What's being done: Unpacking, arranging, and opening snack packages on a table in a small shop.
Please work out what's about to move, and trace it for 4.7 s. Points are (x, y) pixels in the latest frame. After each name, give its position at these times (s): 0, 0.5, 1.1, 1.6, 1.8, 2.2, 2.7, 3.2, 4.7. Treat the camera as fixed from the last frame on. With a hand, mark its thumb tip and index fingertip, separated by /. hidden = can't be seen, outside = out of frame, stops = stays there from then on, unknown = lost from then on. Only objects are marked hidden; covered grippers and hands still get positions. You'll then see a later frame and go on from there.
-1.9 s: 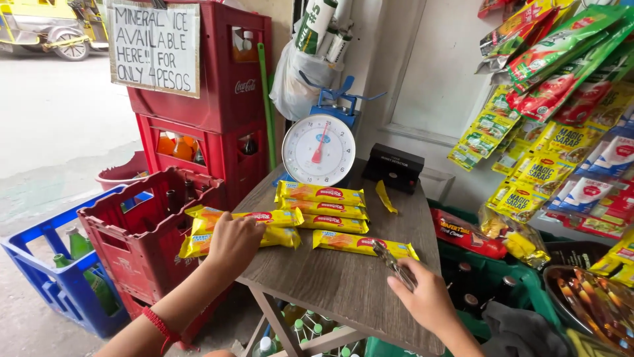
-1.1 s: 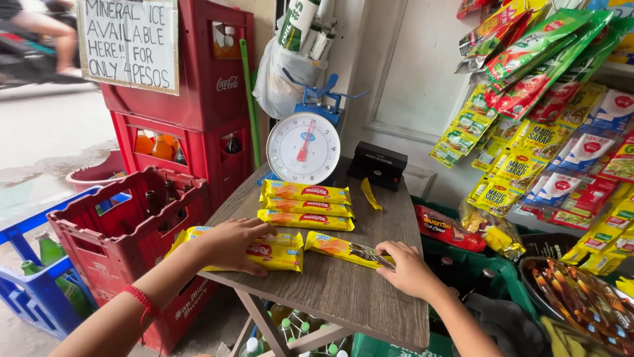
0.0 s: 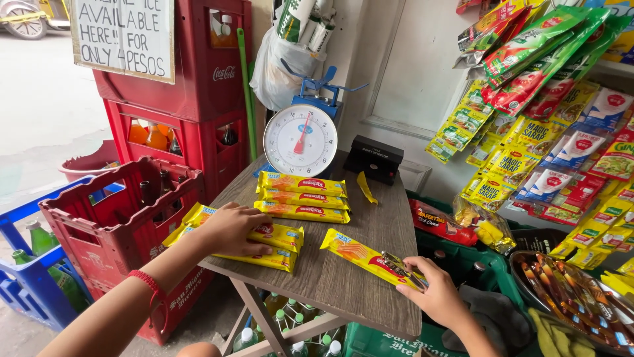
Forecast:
metal hole punch: (402, 270) (405, 268) (403, 268) (384, 254) (431, 261) (367, 281) (363, 275) (365, 278) (368, 280)
yellow Richeese wafer pack: (373, 261) (374, 258) (370, 257) (349, 223) (356, 214) (340, 158) (369, 148) (418, 167) (382, 151)
left hand: (272, 250)/(276, 219) (272, 233)/(272, 219) (279, 227)/(279, 205) (371, 258)/(378, 251) (354, 229)/(330, 188) (352, 197)/(358, 178) (365, 201)/(379, 184) (377, 221)/(401, 214) (376, 209)/(392, 192)
right hand: (399, 286)/(402, 265) (401, 284)/(404, 263) (398, 285)/(401, 261) (366, 268)/(382, 248) (410, 273)/(401, 265) (372, 292)/(352, 279) (369, 290)/(352, 271) (370, 290)/(351, 273) (369, 291)/(350, 292)

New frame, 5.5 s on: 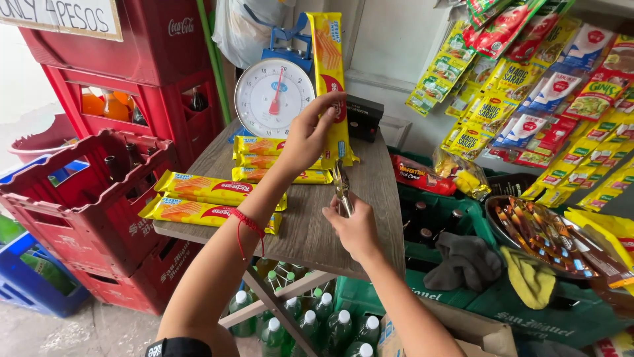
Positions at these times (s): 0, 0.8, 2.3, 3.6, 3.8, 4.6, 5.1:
metal hole punch: (342, 190) (340, 200) (385, 193) (378, 220) stops
yellow Richeese wafer pack: (330, 91) (202, 183) (220, 201) stops
yellow Richeese wafer pack: (277, 148) (277, 148) (301, 121) (320, 131) (319, 130) (314, 130) (310, 128)
left hand: (332, 109)/(344, 90) (204, 192)/(209, 170) (299, 140)/(319, 125) (314, 154)/(344, 141) stops
right hand: (324, 210)/(332, 210) (332, 222)/(334, 210) (371, 212)/(373, 206) (364, 233)/(366, 233) (363, 234)/(365, 233) (361, 233)/(363, 233) (356, 231)/(366, 235)

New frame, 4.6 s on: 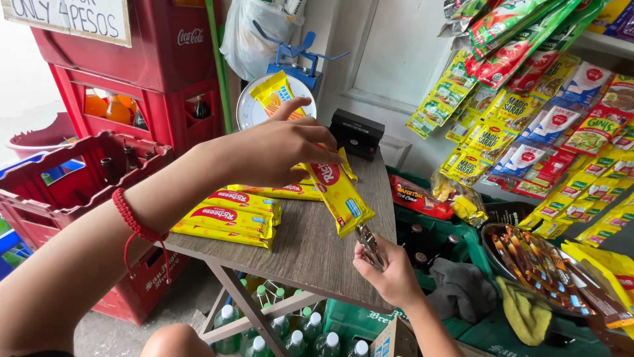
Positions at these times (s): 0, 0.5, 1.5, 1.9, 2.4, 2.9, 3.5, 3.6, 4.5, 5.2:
metal hole punch: (369, 247) (369, 245) (366, 221) (374, 218) (382, 229) (364, 226) (367, 230) (366, 231) stops
yellow Richeese wafer pack: (312, 154) (308, 152) (212, 187) (218, 190) stops
yellow Richeese wafer pack: hidden hidden (280, 162) (280, 162) (295, 165) (299, 156) (304, 155) (303, 154) (298, 152) (294, 152)
left hand: (306, 176)/(341, 166) (307, 174)/(340, 164) (227, 197)/(241, 182) (266, 167)/(276, 149) (292, 176)/(307, 161) (289, 168)/(315, 150) (295, 167)/(324, 152) (294, 166)/(323, 151) (287, 165)/(318, 150) (286, 163)/(318, 148)
right hand: (355, 259)/(357, 259) (351, 256)/(361, 261) (357, 239)/(362, 227) (365, 235)/(367, 227) (375, 246)/(376, 240) (352, 246)/(353, 236) (356, 248)/(356, 242) stops

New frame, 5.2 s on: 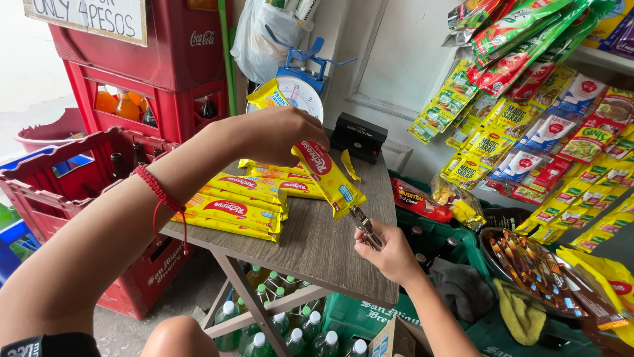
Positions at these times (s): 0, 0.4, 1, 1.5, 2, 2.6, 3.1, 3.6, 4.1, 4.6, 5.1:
metal hole punch: (366, 228) (364, 229) (365, 228) (354, 222) (366, 221) (389, 235) (368, 227) (368, 232) (368, 233) stops
yellow Richeese wafer pack: (306, 150) (305, 150) (308, 148) (293, 143) (224, 203) stops
yellow Richeese wafer pack: hidden hidden hidden hidden (285, 166) (289, 168) (296, 145) (299, 149) (295, 149) stops
left hand: (296, 161)/(327, 147) (297, 162)/(327, 148) (297, 161)/(328, 148) (285, 155)/(314, 143) (222, 213)/(247, 194) (284, 174)/(285, 163) (301, 169)/(321, 153) (303, 181)/(329, 158) (298, 183)/(323, 157) (297, 180)/(320, 157) (291, 184)/(315, 157)
right hand: (357, 244)/(356, 241) (356, 244)/(354, 241) (356, 244)/(356, 242) (346, 242)/(350, 233) (356, 236)/(361, 226) (380, 250)/(381, 242) (359, 244)/(362, 242) (357, 250)/(360, 250) stops

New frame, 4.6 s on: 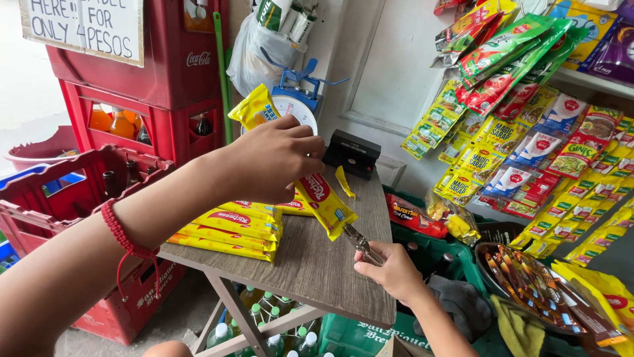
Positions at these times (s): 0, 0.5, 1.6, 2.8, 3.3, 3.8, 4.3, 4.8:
metal hole punch: (363, 246) (362, 247) (356, 246) (386, 236) (382, 247) (373, 248) stops
yellow Richeese wafer pack: (294, 164) (293, 165) (226, 202) (248, 187) stops
yellow Richeese wafer pack: hidden hidden (282, 179) (330, 156) (296, 180) (287, 167) (294, 168) (292, 168)
left hand: (298, 194)/(320, 171) (291, 198)/(315, 171) (220, 217)/(238, 192) (337, 172)/(355, 147) (305, 209)/(331, 185) (316, 196)/(331, 189) (332, 199)/(333, 197) (326, 203)/(334, 198)
right hand: (355, 264)/(357, 265) (352, 263)/(357, 268) (354, 257)/(359, 245) (377, 250)/(376, 246) (375, 262)/(374, 256) (368, 259)/(364, 256) (368, 260)/(369, 271) (364, 261)/(380, 274)

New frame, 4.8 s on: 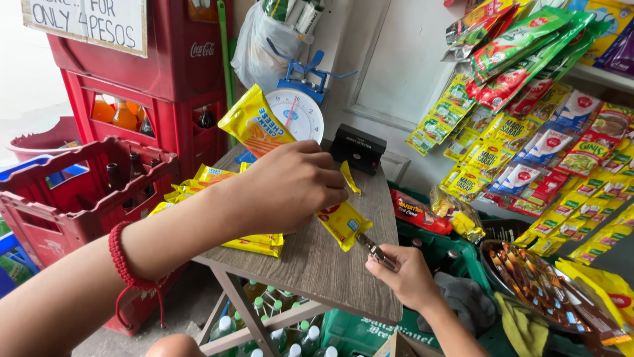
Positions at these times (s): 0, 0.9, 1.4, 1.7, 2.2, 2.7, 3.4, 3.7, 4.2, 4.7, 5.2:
metal hole punch: (375, 252) (344, 244) (342, 250) (359, 243) (373, 239) (370, 240) (384, 243) (411, 247) (375, 238) (365, 242) (368, 246)
yellow Richeese wafer pack: (295, 169) (228, 206) (239, 206) (241, 212) stops
yellow Richeese wafer pack: (293, 178) (293, 178) (293, 178) (293, 178) (293, 178) (287, 173) (282, 181) (284, 182) (284, 184) (255, 189) (250, 188)
yellow Richeese wafer pack: (300, 191) (300, 191) (300, 191) (300, 191) (300, 191) (303, 186) (332, 202) (348, 222) (345, 221) stops
left hand: (330, 204)/(338, 198) (237, 224)/(252, 204) (253, 222)/(265, 193) (281, 194)/(284, 179) (293, 190)/(292, 178) (305, 204)/(321, 178) (338, 232)/(362, 221) (349, 255)/(378, 242) (279, 194)/(296, 183) (283, 185)/(283, 167) (254, 210)/(253, 192)
right hand: (366, 262)/(383, 276) (347, 252)/(354, 246) (345, 259)/(351, 249) (358, 250)/(361, 241) (370, 245)/(375, 236) (368, 245)/(375, 235) (384, 248)/(390, 234) (404, 244)/(412, 235) (376, 248)/(381, 231) (370, 254)/(373, 239) (368, 257)/(373, 241)

